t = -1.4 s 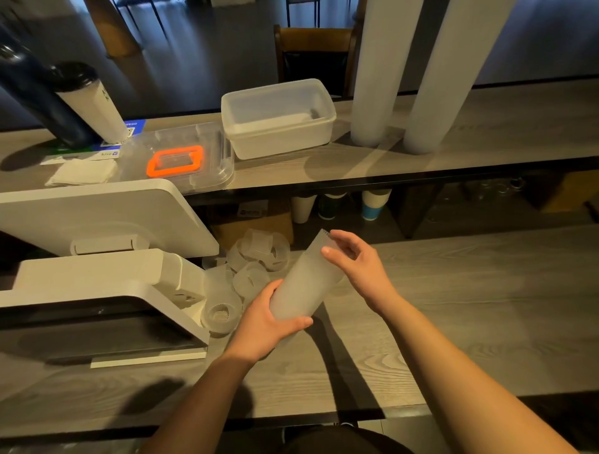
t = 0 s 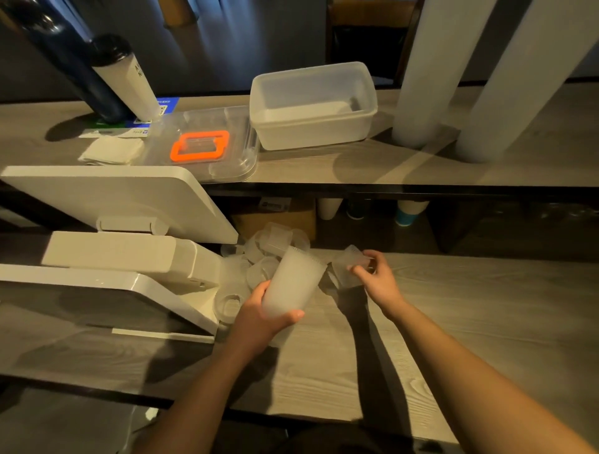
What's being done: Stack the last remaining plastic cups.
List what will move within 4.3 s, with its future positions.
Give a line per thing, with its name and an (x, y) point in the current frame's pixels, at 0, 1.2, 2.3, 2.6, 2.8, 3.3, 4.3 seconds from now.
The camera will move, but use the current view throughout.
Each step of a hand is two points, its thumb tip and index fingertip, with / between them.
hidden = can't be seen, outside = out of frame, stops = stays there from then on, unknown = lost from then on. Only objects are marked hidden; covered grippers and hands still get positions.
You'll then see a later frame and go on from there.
stack of ribbed translucent plastic cups: (290, 286) (287, 293) (240, 277) (236, 278) (236, 280) (246, 279) (292, 282)
ribbed translucent plastic cup: (349, 268) (313, 256) hidden hidden hidden hidden hidden
ribbed translucent plastic cup: (275, 239) (275, 239) (277, 238) (273, 238) (271, 238) (298, 240) (321, 245)
left hand: (300, 310)/(275, 278) (293, 330)/(267, 287) (254, 286)/(230, 276) (251, 287)/(227, 276) (250, 289)/(226, 278) (259, 292)/(237, 282) (297, 318)/(275, 276)
right hand: (349, 266)/(362, 250) (315, 257)/(308, 239) (278, 251)/(289, 221) (274, 253)/(280, 223) (275, 253)/(279, 225) (296, 246)/(312, 220) (321, 243)/(318, 225)

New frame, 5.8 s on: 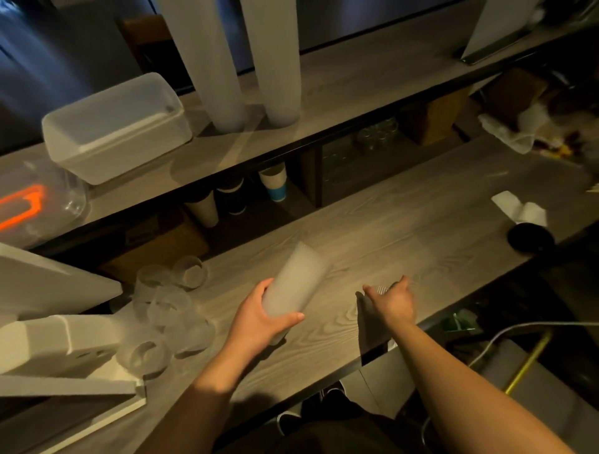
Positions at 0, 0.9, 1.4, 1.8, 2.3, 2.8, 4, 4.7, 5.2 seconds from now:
stack of ribbed translucent plastic cups: (294, 286) (209, 318) (166, 345) (159, 354) (144, 364) (146, 370) (152, 344) (146, 374) (162, 362)
ribbed translucent plastic cup: (386, 295) (247, 262) (184, 296) hidden hidden hidden hidden hidden hidden
ribbed translucent plastic cup: (169, 307) (169, 307) (169, 305) (169, 303) (169, 300) (168, 296) (144, 304) hidden hidden
ribbed translucent plastic cup: hidden hidden hidden hidden hidden hidden hidden (184, 328) (212, 287)
left hand: (303, 314)/(277, 277) (227, 350)/(194, 316) (184, 380)/(145, 349) (184, 384)/(141, 375) (176, 371)/(138, 381) (171, 380)/(134, 378) (180, 368)/(140, 360) (173, 379)/(142, 382) (188, 372)/(149, 372)
right hand: (363, 287)/(399, 281) (238, 257)/(238, 239) (158, 297)/(166, 289) (156, 281)/(169, 275) (152, 315)/(177, 280) (148, 308)/(171, 276) (128, 291)/(139, 288) (184, 350)/(180, 311) (208, 302)/(208, 268)

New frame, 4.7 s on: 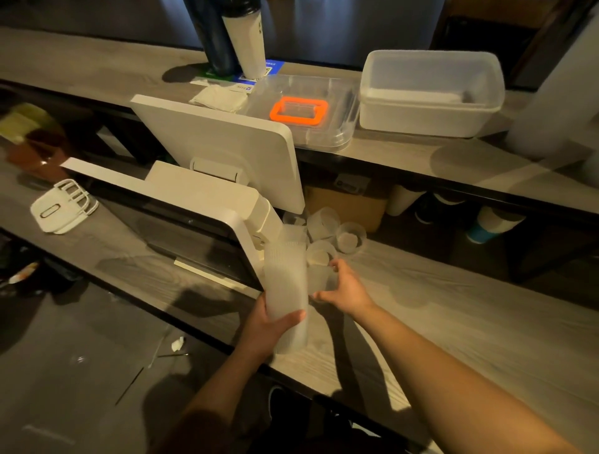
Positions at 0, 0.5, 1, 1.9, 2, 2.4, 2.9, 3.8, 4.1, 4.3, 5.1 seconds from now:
stack of ribbed translucent plastic cups: (286, 290) (303, 294) (331, 290) (320, 285) (321, 285) (305, 283) (317, 288) (328, 282) (314, 273) (311, 272) (305, 274)
ribbed translucent plastic cup: (323, 279) (368, 270) (366, 247) (346, 256) (344, 256) hidden hidden hidden hidden hidden hidden
ribbed translucent plastic cup: hidden (354, 294) (354, 294) (354, 294) (354, 294) (347, 287) (372, 248) hidden hidden hidden hidden
left hand: (302, 313)/(278, 292) (316, 321)/(288, 290) (333, 328)/(307, 283) (322, 325)/(300, 280) (320, 325)/(298, 282) (312, 315)/(288, 282) (319, 327)/(296, 288) (331, 320)/(306, 282) (324, 304)/(298, 277) (324, 298)/(296, 274) (317, 300)/(287, 274)
right hand: (312, 295)/(328, 263) (358, 279)/(376, 252) (371, 245)/(375, 230) (340, 257)/(337, 242) (349, 247)/(343, 237) (338, 308)/(352, 267) (381, 236)/(370, 237) (382, 236)/(376, 231) (356, 246)/(375, 229) (347, 252)/(370, 225) (345, 249)/(363, 230)

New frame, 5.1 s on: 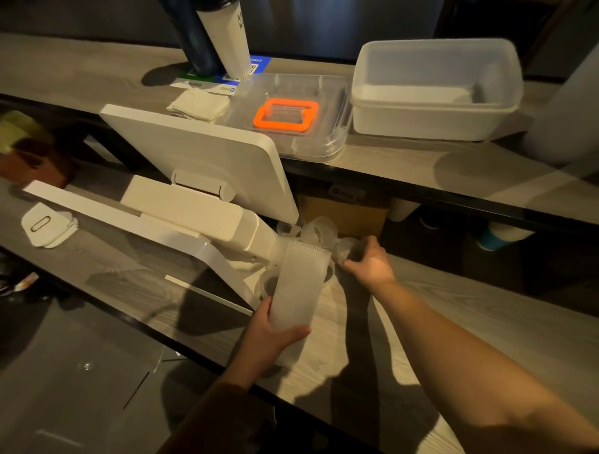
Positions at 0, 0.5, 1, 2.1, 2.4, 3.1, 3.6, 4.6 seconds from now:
stack of ribbed translucent plastic cups: (298, 295) (302, 301) (330, 302) (289, 299) (287, 300) (320, 310) (347, 311) (399, 312)
ribbed translucent plastic cup: (349, 252) (379, 265) (367, 257) hidden hidden hidden hidden hidden
ribbed translucent plastic cup: (313, 271) (313, 271) (313, 271) (327, 277) (321, 268) (381, 254) (382, 280) hidden
left hand: (309, 326)/(278, 294) (314, 338)/(288, 304) (329, 356)/(301, 304) (308, 327)/(275, 297) (302, 331)/(271, 298) (320, 355)/(296, 307) (344, 361)/(322, 303) (338, 254)/(311, 215)
right hand: (343, 262)/(362, 240) (385, 252)/(388, 249) (371, 247)/(363, 229) (321, 292)/(340, 260) (307, 287)/(325, 253) (388, 250)/(389, 242) (384, 278)/(385, 256) (390, 314)/(405, 287)

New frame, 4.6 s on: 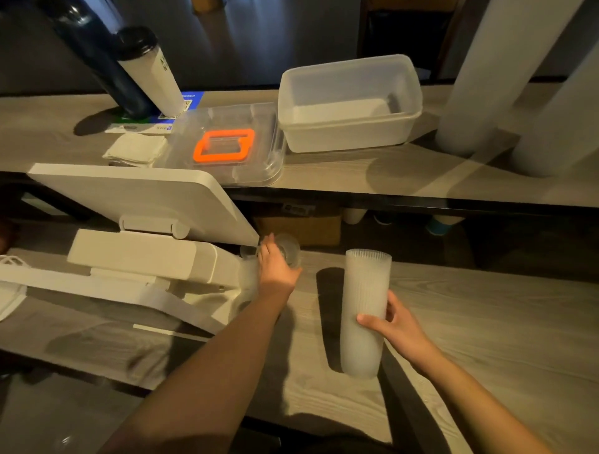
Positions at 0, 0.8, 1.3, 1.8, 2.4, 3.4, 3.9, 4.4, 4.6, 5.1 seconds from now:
stack of ribbed translucent plastic cups: (364, 313) (372, 337) (376, 347) (373, 334) (384, 320) (379, 322) (372, 326) (367, 325) stops
ribbed translucent plastic cup: (283, 250) (317, 262) (321, 283) (330, 277) hidden hidden hidden hidden hidden hidden
ribbed translucent plastic cup: hidden hidden hidden (297, 274) (307, 269) (321, 265) (330, 281) hidden hidden hidden
ribbed translucent plastic cup: hidden hidden hidden hidden hidden hidden hidden (259, 277) (259, 280) (270, 303)
left hand: (301, 268)/(269, 234) (313, 258)/(309, 256) (318, 277)/(317, 269) (320, 273)/(328, 270) (324, 275)/(300, 251) (313, 254)/(315, 252) (321, 269)/(328, 268) (275, 280)/(259, 258) (285, 300)/(250, 270) (291, 317)/(259, 288)
right hand: (355, 318)/(368, 286) (357, 339)/(366, 301) (360, 359)/(363, 309) (356, 344)/(361, 300) (369, 324)/(380, 287) (366, 329)/(371, 286) (360, 340)/(364, 291) (355, 337)/(363, 291) stops

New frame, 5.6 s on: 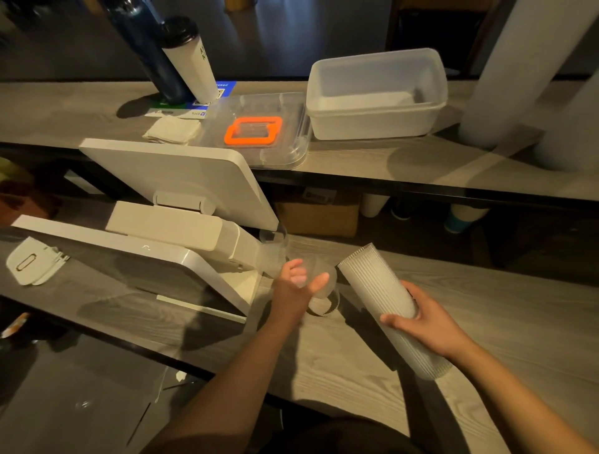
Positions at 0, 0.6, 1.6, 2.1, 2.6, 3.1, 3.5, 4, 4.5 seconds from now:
stack of ribbed translucent plastic cups: (393, 311) (376, 320) (377, 311) (393, 306) (394, 306) (377, 324) (376, 323) (376, 309) (380, 302)
ribbed translucent plastic cup: (318, 275) (320, 262) hidden hidden hidden hidden hidden hidden hidden
ribbed translucent plastic cup: (323, 301) (323, 301) (323, 301) (325, 297) (310, 262) (320, 259) (333, 273) hidden hidden
ribbed translucent plastic cup: (271, 257) (271, 257) (271, 257) (271, 257) (271, 257) (271, 257) (271, 257) (274, 259) (282, 269)
left hand: (326, 274)/(303, 259) (310, 247)/(308, 241) (316, 254)/(319, 250) (335, 318)/(317, 274) (310, 254)/(299, 252) (315, 248)/(313, 245) (332, 273)/(329, 266) (283, 270)/(273, 244) (285, 284)/(271, 266)
right hand: (381, 320)/(390, 279) (364, 339)/(369, 287) (365, 327)/(376, 280) (382, 318)/(397, 278) (383, 316)/(395, 278) (367, 338)/(373, 292) (363, 337)/(370, 291) (367, 322)/(376, 281) (373, 313)/(379, 277)

